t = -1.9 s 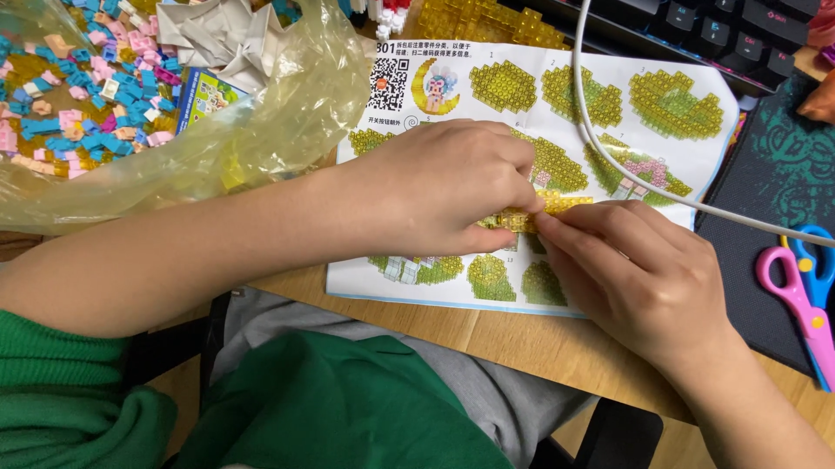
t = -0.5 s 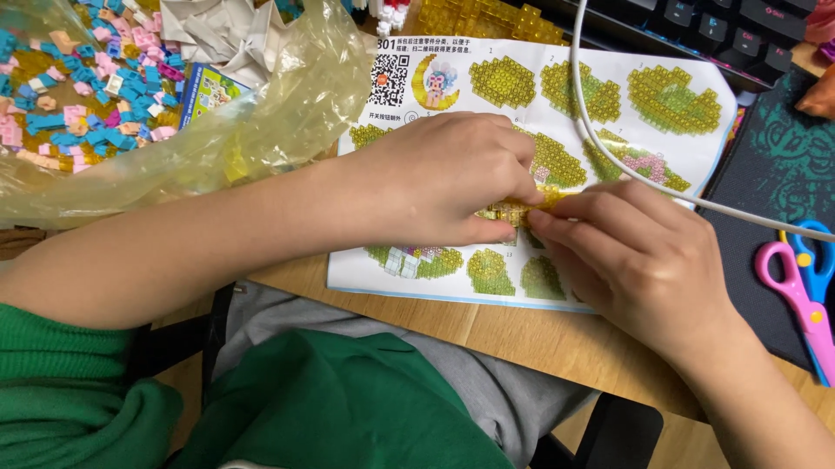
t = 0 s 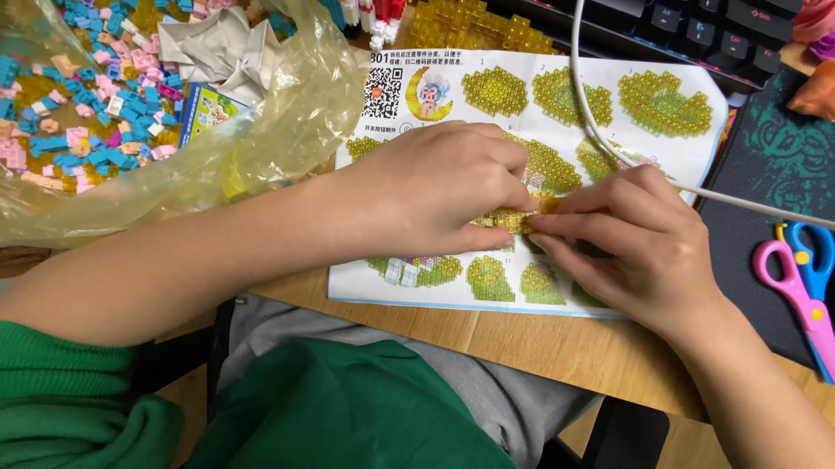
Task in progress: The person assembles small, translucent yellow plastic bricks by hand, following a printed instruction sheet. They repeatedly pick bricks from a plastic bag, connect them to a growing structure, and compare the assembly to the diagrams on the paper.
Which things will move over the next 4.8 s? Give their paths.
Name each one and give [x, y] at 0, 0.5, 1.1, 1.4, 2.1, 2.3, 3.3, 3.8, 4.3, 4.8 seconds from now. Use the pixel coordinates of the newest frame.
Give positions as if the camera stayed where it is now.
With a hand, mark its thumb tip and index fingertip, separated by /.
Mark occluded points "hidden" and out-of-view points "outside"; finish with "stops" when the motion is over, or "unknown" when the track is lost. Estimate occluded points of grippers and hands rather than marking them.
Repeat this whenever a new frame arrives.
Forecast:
translucent yellow brick assembly: [522, 218] [521, 219] [534, 213] [526, 222] [532, 229] [529, 228] [522, 230] [522, 230] [504, 231] [507, 234]
left hand: [510, 245]/[526, 215] [510, 245]/[518, 219] [508, 244]/[521, 216] [510, 245]/[529, 205] [491, 341]/[536, 250] [491, 334]/[544, 250] [490, 300]/[534, 245] [493, 296]/[539, 241] [503, 291]/[526, 251] [408, 236]/[422, 204]
right hand: [539, 233]/[536, 219] [544, 235]/[541, 221] [532, 260]/[536, 232] [612, 197]/[579, 183] [606, 188]/[586, 171] [592, 200]/[576, 175] [549, 246]/[545, 184] [552, 244]/[545, 183] [537, 236]/[538, 178] [542, 218]/[544, 183]

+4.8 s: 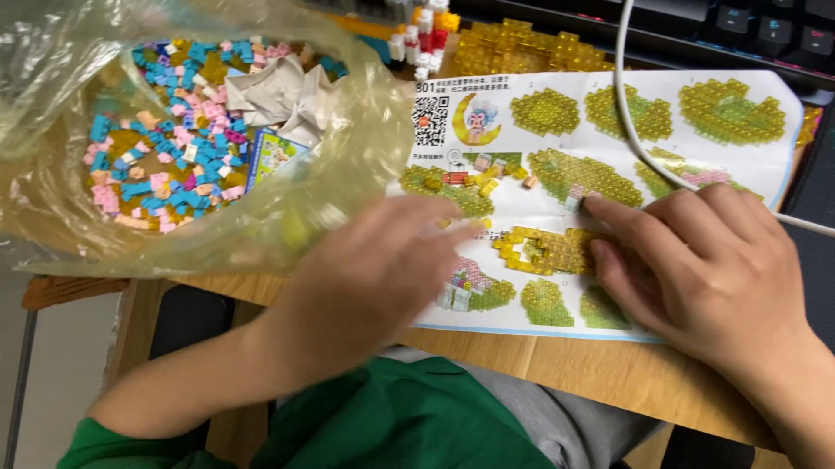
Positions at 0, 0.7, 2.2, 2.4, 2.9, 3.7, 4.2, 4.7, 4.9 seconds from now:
translucent yellow brick assembly: [553, 250] [553, 250] [553, 250] [553, 250] [553, 250] [553, 250] [576, 260] [577, 257] [571, 250]
tiny translucent yellow brick: hidden hidden hidden hidden [530, 175] [700, 232] [697, 223] [693, 214] [670, 230]
left hand: [455, 264]/[469, 233] [423, 192]/[425, 176] [451, 197]/[458, 179] [467, 196]/[483, 169] [530, 188]/[528, 162] [576, 296]/[563, 239] [564, 280]/[575, 233] [559, 277]/[579, 223] [562, 269]/[575, 217]
right hand: [595, 238]/[595, 201] [613, 234]/[606, 201] [610, 242]/[605, 220] [608, 247]/[601, 225] [608, 251]/[604, 229] [702, 228]/[716, 226] [732, 204]/[726, 214] [695, 218]/[717, 205] [639, 275]/[639, 247]

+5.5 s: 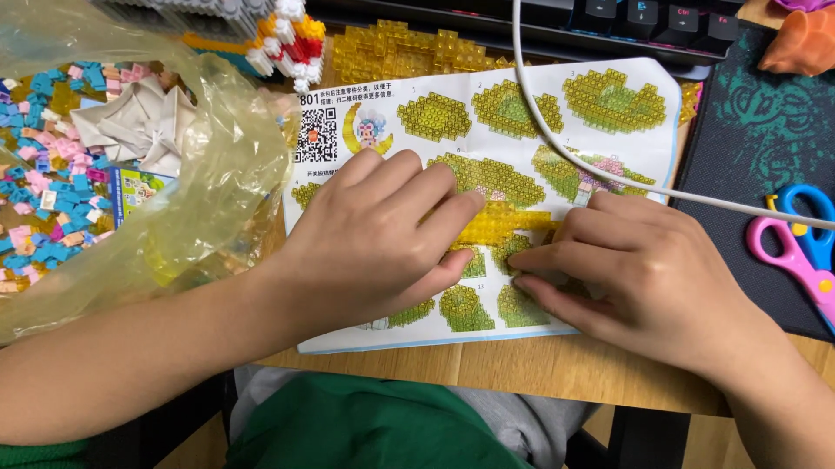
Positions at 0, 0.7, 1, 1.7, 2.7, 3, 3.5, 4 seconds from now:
translucent yellow brick assembly: [493, 224] [493, 226] [495, 225] [495, 224] [505, 247] [502, 247] stops
tiny translucent yellow brick: [514, 271] [515, 270] [518, 271] [528, 279] [536, 270] [536, 270] [534, 269] [516, 263]
left hand: [473, 242]/[472, 196] [470, 239]/[474, 196] [470, 236]/[478, 196] [469, 240]/[470, 200] [472, 265]/[459, 238] [473, 271]/[491, 202] [471, 271]/[491, 199] [461, 263]/[501, 219]
right hand: [522, 280]/[518, 264] [519, 277]/[522, 262] [522, 278]/[526, 265] [527, 282]/[540, 273] [540, 273]/[547, 260] [537, 276]/[544, 260] [537, 273]/[549, 259] [521, 266]/[529, 256]

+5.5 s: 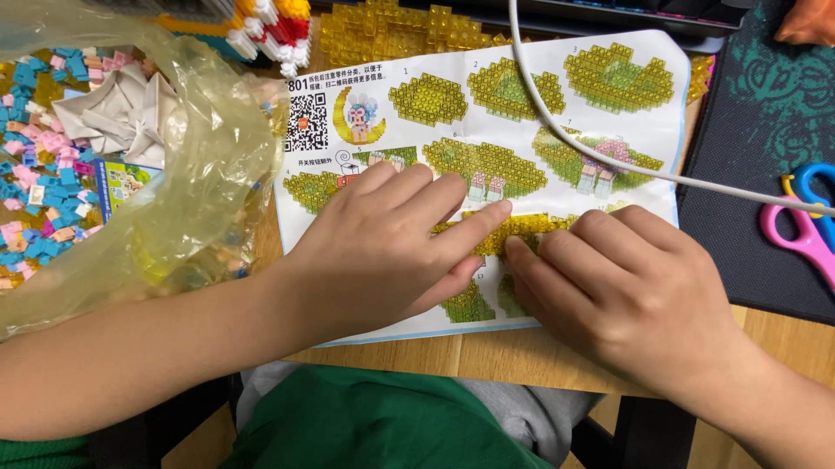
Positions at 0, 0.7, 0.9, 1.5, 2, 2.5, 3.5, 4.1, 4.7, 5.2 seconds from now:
translucent yellow brick assembly: [501, 234] [502, 232] [504, 230] [503, 224] [483, 224] stops
tiny translucent yellow brick: hidden hidden hidden hidden hidden hidden hidden [400, 211] [382, 169] [429, 176]
left hand: [474, 250]/[499, 206] [474, 249]/[489, 183] [474, 249]/[490, 185] [479, 242]/[488, 177] [345, 250]/[347, 203] [363, 189]/[342, 187] [339, 186]/[350, 177] [383, 212]/[400, 197] [391, 188]/[389, 155] [418, 183]/[442, 160]
right hand: [511, 261]/[532, 261] [517, 250]/[525, 244] [526, 250]/[514, 245] [501, 250]/[539, 264] [498, 251]/[517, 246] [508, 263]/[523, 251] [509, 266]/[522, 248] stops

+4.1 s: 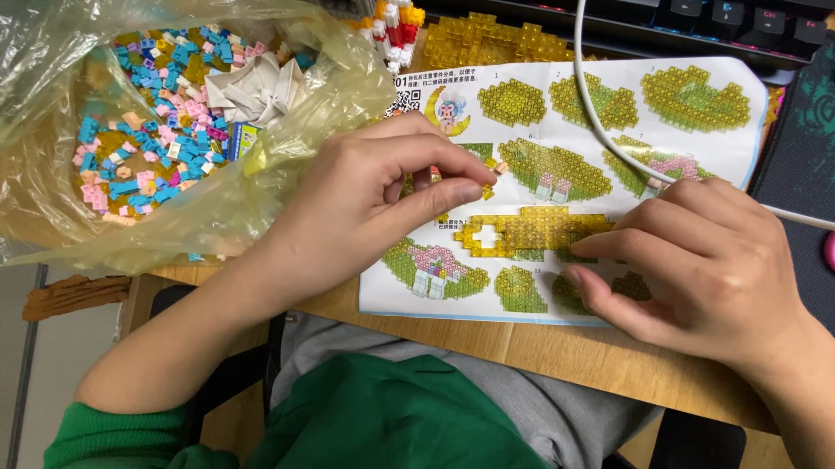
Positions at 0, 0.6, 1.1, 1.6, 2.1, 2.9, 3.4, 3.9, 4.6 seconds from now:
translucent yellow brick assembly: [534, 233] [534, 233] [534, 233] [534, 233] [534, 233] [534, 233] [534, 233] [544, 237] [552, 234]
tiny translucent yellow brick: [487, 191] [466, 160] [519, 161] [521, 176] [582, 266] [580, 266] [573, 257] [599, 235] [582, 238]
left hand: [472, 189]/[487, 180] [472, 177]/[473, 149] [509, 165]/[532, 149] [510, 178]/[538, 164] [569, 270]/[595, 246] [567, 276]/[583, 248] [562, 260]/[572, 244] [558, 265]/[573, 193] [541, 237]/[551, 212]
right hand: [572, 264]/[586, 249] [570, 263]/[584, 248] [571, 265]/[588, 252] [571, 267]/[589, 253] [585, 270]/[591, 242] [594, 294]/[592, 271] [577, 263]/[588, 245] [598, 240]/[615, 227] [589, 244]/[596, 234]

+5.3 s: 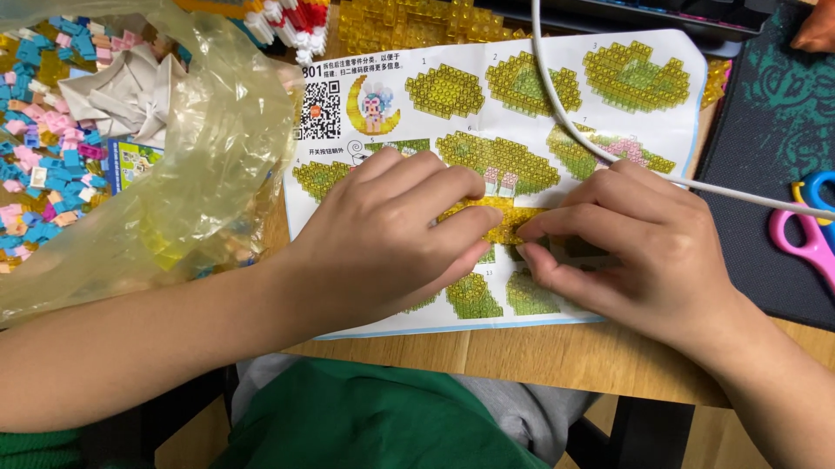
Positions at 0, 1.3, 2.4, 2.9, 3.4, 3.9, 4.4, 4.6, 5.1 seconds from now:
translucent yellow brick assembly: [497, 220] [495, 222] [509, 221] [500, 226] [497, 235] stops
left hand: [482, 235]/[480, 223] [478, 234]/[477, 226] [477, 253]/[502, 244] [479, 250]/[476, 187] [481, 247]/[461, 203] [477, 253]/[464, 209] [485, 257]/[486, 190] stops
right hand: [520, 244]/[528, 232] [545, 255]/[535, 229] [615, 175]/[595, 177] [599, 189]/[578, 187] [521, 268]/[527, 247] [529, 269]/[535, 249] [523, 270]/[523, 197] stops

